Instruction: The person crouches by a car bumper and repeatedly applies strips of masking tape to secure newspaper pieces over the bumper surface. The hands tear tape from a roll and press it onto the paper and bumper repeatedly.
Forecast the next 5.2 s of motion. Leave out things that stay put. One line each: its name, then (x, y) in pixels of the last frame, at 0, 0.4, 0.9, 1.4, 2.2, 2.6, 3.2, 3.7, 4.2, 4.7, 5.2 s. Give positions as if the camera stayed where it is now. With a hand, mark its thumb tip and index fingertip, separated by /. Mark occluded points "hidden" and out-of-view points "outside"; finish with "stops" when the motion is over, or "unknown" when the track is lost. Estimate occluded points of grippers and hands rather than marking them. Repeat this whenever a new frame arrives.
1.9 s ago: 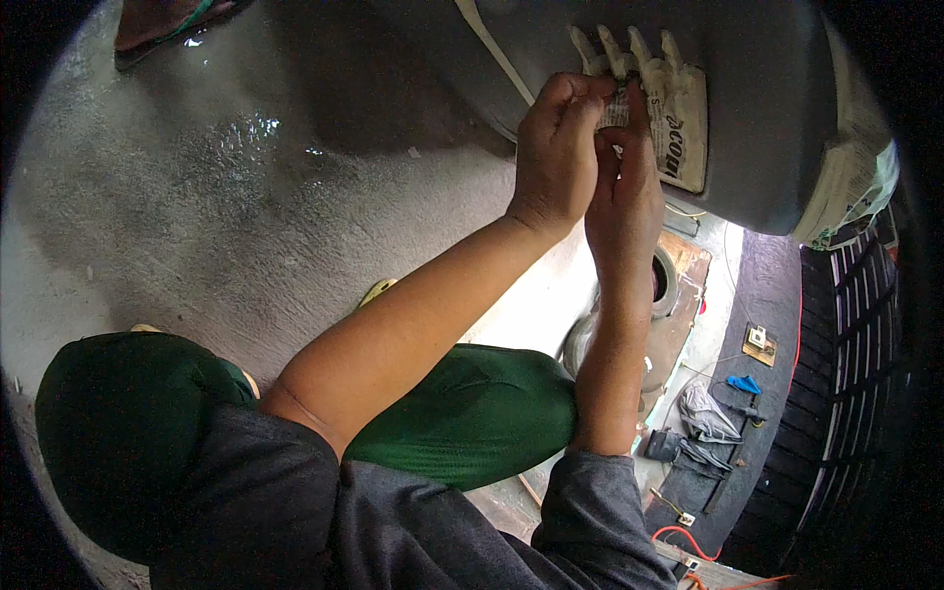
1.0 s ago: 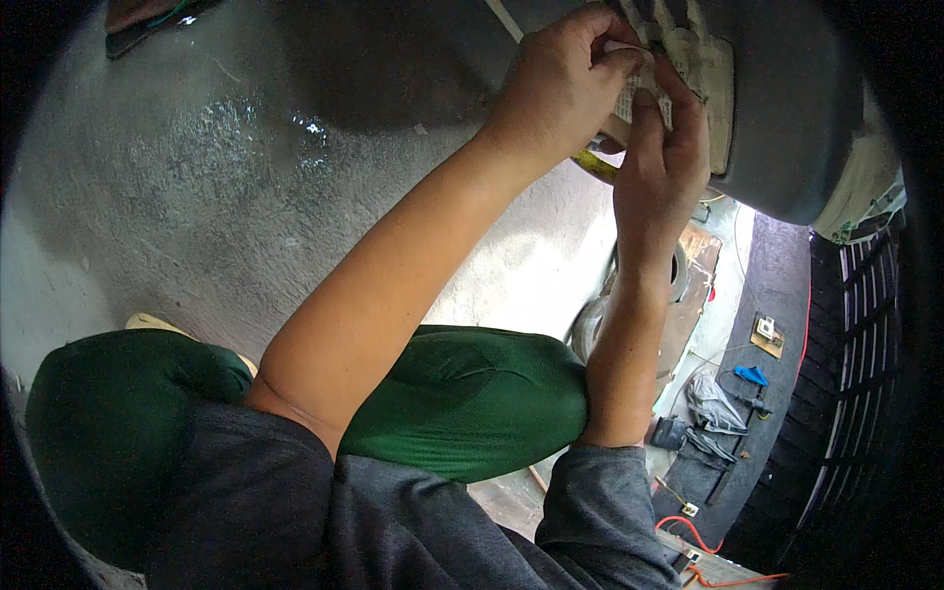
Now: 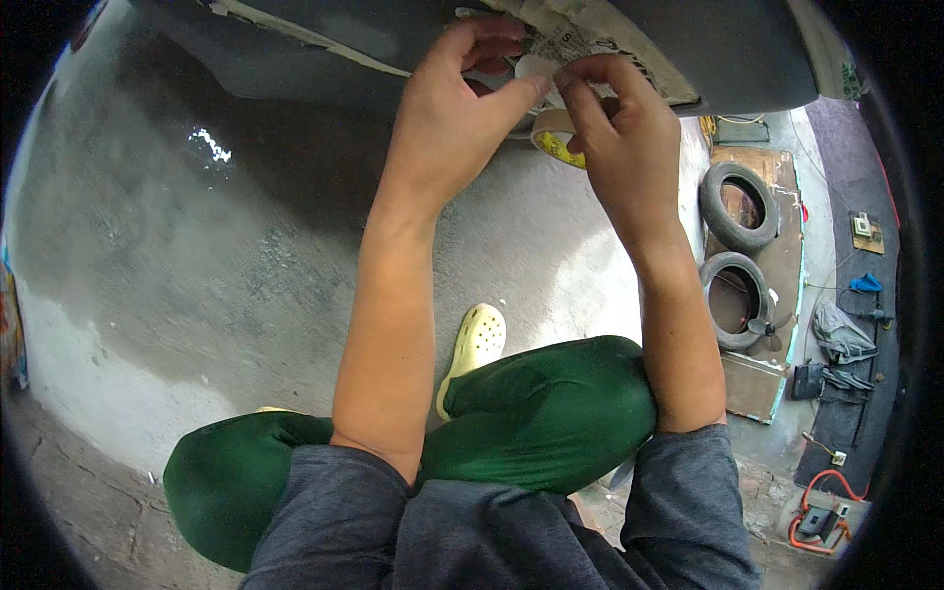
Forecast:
roll of masking tape: (566, 140) (558, 146) (553, 148) (525, 164) (588, 164) (537, 166) (540, 184) (574, 160) (549, 146) (547, 149) (579, 154)
short strip of masking tape: (538, 68) (538, 81) (531, 87) (525, 84) (604, 99) (534, 96) (552, 90) hidden hidden hidden hidden
left hand: (540, 77)/(518, 43) (528, 79)/(525, 71) (523, 83)/(519, 76) (517, 72)/(513, 69) (496, 54)/(491, 44) (520, 92)/(482, 35) (535, 81)/(496, 43) (512, 55)/(502, 43) (503, 40)/(473, 31) (511, 25)/(480, 32) (520, 21)/(492, 26)
right hand: (563, 84)/(569, 73) (555, 95)/(562, 84) (554, 99)/(549, 90) (539, 93)/(523, 96) (614, 125)/(635, 119) (555, 107)/(568, 89) (559, 107)/(588, 88) (608, 97)/(597, 93) (563, 63)/(561, 49) (559, 60)/(548, 39) (568, 61)/(563, 36)

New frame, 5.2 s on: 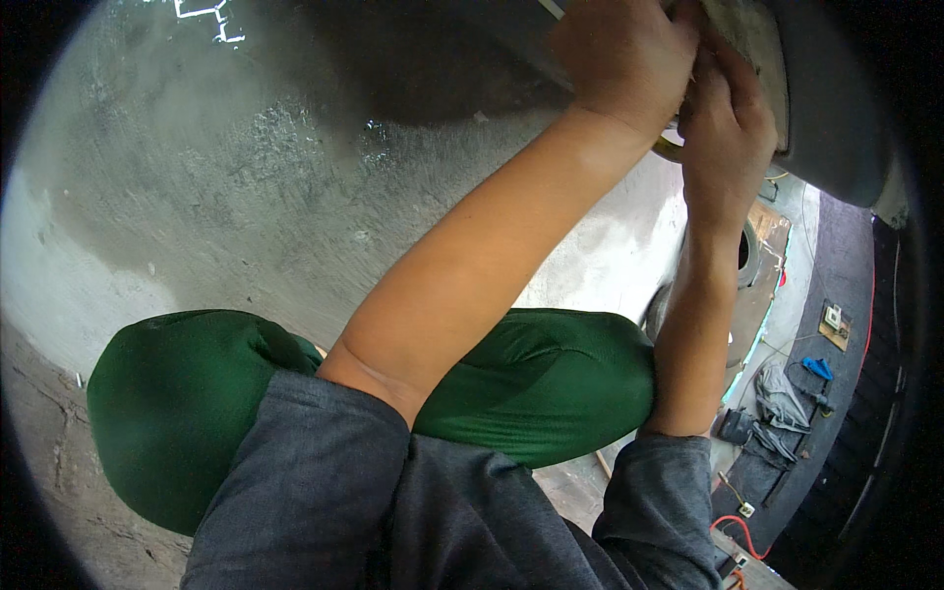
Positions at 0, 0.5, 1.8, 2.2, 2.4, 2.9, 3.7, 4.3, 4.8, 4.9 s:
roll of masking tape: (674, 142) (676, 168) (648, 148) (642, 142) (646, 137) (652, 175) (691, 169) (690, 140) (692, 142) (696, 145)
short strip of masking tape: hidden hidden hidden hidden hidden (693, 54) (714, 74) (695, 45) hidden hidden
left hand: (681, 1)/outside outside (669, 3)/outside (660, 21)/(652, 8) outside/(655, 0) (631, 27)/(697, 48) (687, 54)/(690, 52) (667, 38)/(680, 46) (683, 42)/(704, 45) (690, 45)/(711, 50)
right hand: (709, 59)/(705, 35) (705, 88)/(705, 53) (668, 88)/(704, 32) (686, 88)/(699, 47) (694, 103)/(696, 67) (705, 86)/(676, 76) (703, 103)/(718, 91) (714, 48)/(722, 35) stops

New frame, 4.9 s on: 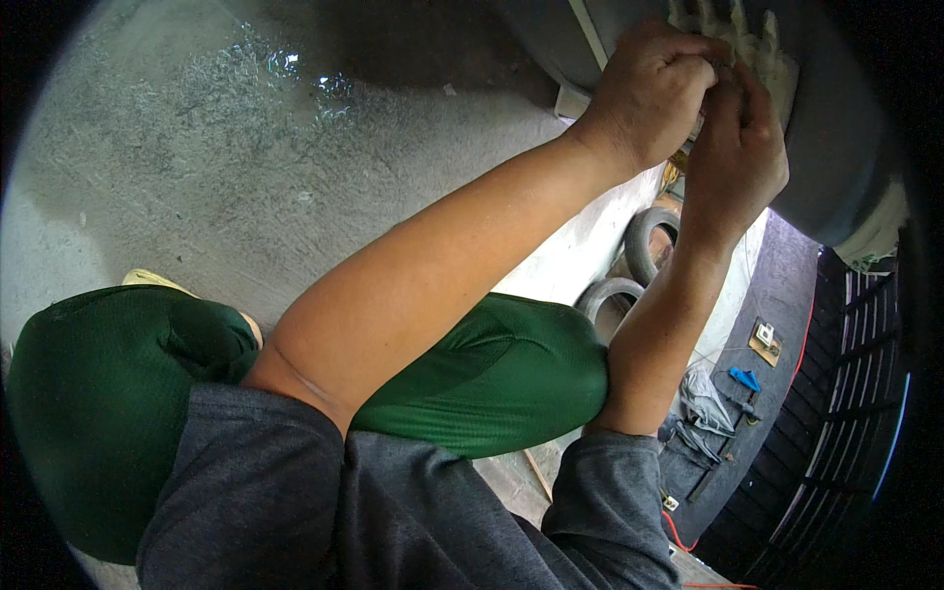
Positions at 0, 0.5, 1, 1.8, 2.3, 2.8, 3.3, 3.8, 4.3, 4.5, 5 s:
roll of masking tape: (683, 156) (679, 163) hidden hidden hidden hidden hidden (615, 163) (630, 140) (634, 121) (644, 119)
left hand: (706, 65)/(721, 75) (709, 63)/(720, 61) (748, 50)/(735, 50) (711, 52)/(725, 51) (699, 66)/(703, 52) (718, 79)/(732, 58) (756, 131)/(744, 111) (683, 478)/(708, 451) (652, 528)/(662, 523) (672, 523)/(681, 519) (703, 510)/(691, 483)
right hand: (729, 75)/(733, 60) (738, 108)/(736, 83) (721, 116)/(727, 92) (720, 72)/(749, 31) (725, 101)/(732, 71) (709, 81)/(724, 62) (730, 126)/(743, 108) (664, 142)/(692, 94) (667, 93)/(708, 50) (678, 81)/(725, 43) (685, 82)/(728, 53)

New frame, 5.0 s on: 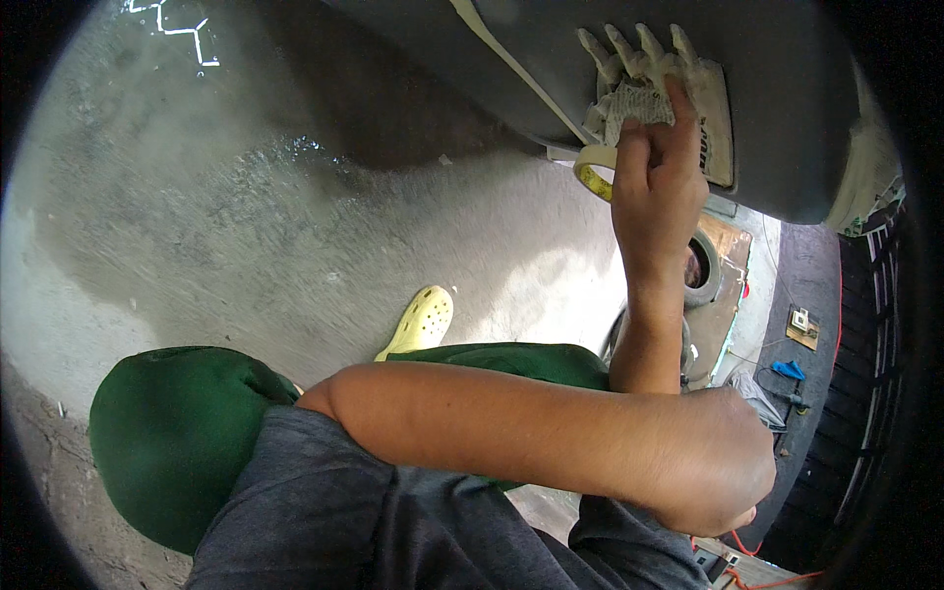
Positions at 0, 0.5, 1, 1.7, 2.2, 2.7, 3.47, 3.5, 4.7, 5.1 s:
roll of masking tape: (603, 173) (600, 163) (650, 192) (696, 229) (692, 232) (699, 237) (635, 271) (637, 267) (629, 219) (637, 222)
short strip of masking tape: hidden hidden hidden hidden hidden hidden (651, 183) (648, 169) (618, 170) (623, 163)
left hand: (706, 515)/(693, 492) (720, 480)/(717, 467) (756, 390)/(738, 365) (684, 229)/(680, 214) (675, 231)/(669, 218) (669, 220)/(663, 211) (653, 180)/(647, 177) (651, 169)/(648, 168) (611, 140)/(616, 134) (592, 142)/(590, 134)
right hand: (633, 126)/(668, 81) (624, 109)/(674, 71) (703, 176)/(722, 155) (673, 250)/(686, 222) (672, 246)/(688, 218) (676, 256)/(697, 222) (652, 219)/(651, 223) (657, 215)/(657, 210) (649, 170)/(650, 168) (655, 175)/(652, 175)

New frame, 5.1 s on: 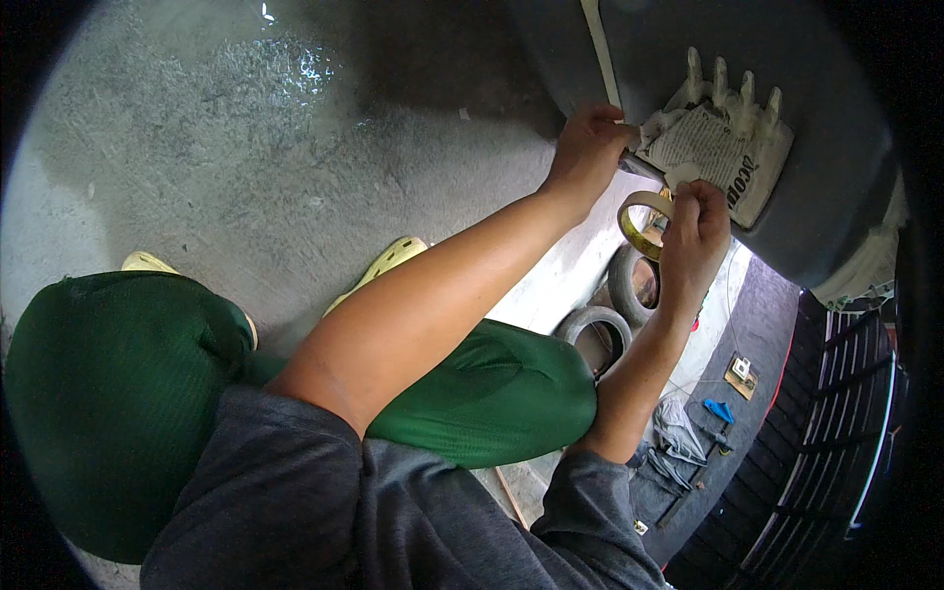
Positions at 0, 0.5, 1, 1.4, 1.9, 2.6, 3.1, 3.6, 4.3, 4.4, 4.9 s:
roll of masking tape: (652, 226) (677, 218) (678, 202) (657, 211) (654, 210) (643, 201) (644, 204) (640, 211) (640, 214) (639, 210) (634, 220)
short strip of masking tape: (655, 168) (675, 153) (689, 141) (694, 118) (698, 118) hidden hidden hidden hidden hidden hidden
left hand: (633, 140)/(631, 132) (659, 135)/(651, 111) (684, 134)/(679, 119) (686, 114)/(678, 109) (687, 105)/(687, 98) (686, 85)/(679, 76) (704, 88)/(695, 75) (691, 93)/(684, 78) (702, 125)/(722, 119) (699, 127)/(711, 113) (699, 118)/(707, 114)
right hand: (683, 190)/(678, 189) (708, 181)/(704, 175) (696, 153)/(699, 147) (677, 167)/(688, 140) (680, 162)/(690, 127) (682, 151)/(693, 112) (688, 151)/(696, 113) (687, 148)/(699, 110) (689, 149)/(696, 112) (686, 148)/(693, 112) (662, 172)/(693, 131)

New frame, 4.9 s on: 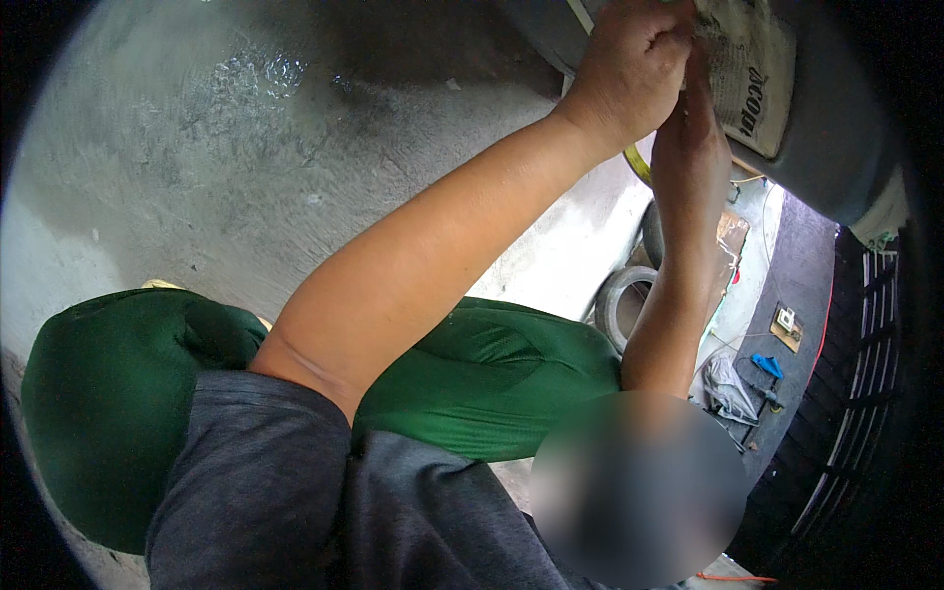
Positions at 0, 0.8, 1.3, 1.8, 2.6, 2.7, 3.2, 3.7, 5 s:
roll of masking tape: (643, 162) (635, 199) (702, 161) (706, 187) (449, 99) (438, 96) (543, 104) (586, 148) (669, 144)
short strip of masking tape: hidden hidden hidden hidden hidden hidden hidden (612, 117) (632, 63)
left hand: (687, 33)/(696, 30) (674, 36)/(670, 18) (676, 44)/(678, 39) (699, 177)/(697, 164) (417, 110)/(410, 105) (407, 106)/(399, 104) (514, 117)/(494, 110) (628, 123)/(620, 110) (636, 43)/(626, 42)
right hand: (664, 105)/(688, 54) (646, 145)/(638, 135) (692, 197)/(704, 162) (674, 208)/(685, 180) (440, 142)/(423, 100) (432, 138)/(415, 97) (530, 139)/(522, 123) (577, 164)/(573, 163) (691, 102)/(699, 81)

